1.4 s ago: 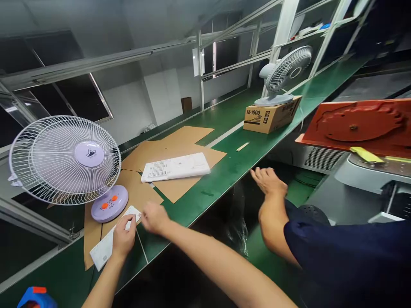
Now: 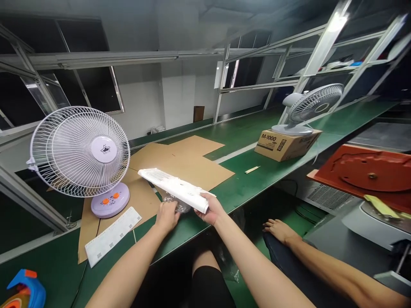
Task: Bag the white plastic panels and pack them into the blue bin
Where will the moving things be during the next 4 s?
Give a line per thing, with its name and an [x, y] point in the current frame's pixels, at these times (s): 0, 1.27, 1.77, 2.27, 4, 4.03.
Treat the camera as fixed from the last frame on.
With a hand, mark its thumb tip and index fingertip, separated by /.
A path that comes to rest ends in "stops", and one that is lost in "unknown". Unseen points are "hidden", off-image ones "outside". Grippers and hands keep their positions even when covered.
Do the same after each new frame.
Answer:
white plastic panel: [173, 189] [177, 194] [196, 190] [228, 231] [252, 268] [254, 268]
clear plastic bag: [178, 204] [151, 261] [152, 241] [148, 244] [166, 192] [166, 192]
left hand: [179, 213]/[178, 206] [126, 292]/[130, 292] [123, 227]/[117, 237] [124, 226]/[126, 217] [188, 227]/[183, 212] [187, 225]/[181, 210]
right hand: [199, 194]/[197, 192] [195, 197]/[192, 187] [209, 210]/[212, 191] [244, 265]/[249, 241] outside/[267, 307] outside/[267, 307]

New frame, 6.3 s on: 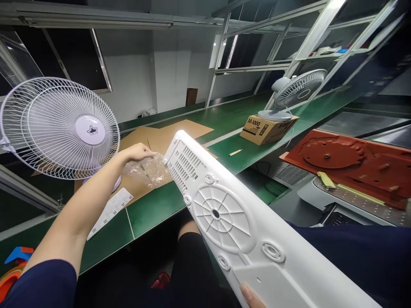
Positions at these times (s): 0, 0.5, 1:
clear plastic bag: [148, 169] [145, 173] [139, 167]
left hand: [156, 156]/[149, 161] [163, 145]/[162, 154] [170, 179]/[170, 182]

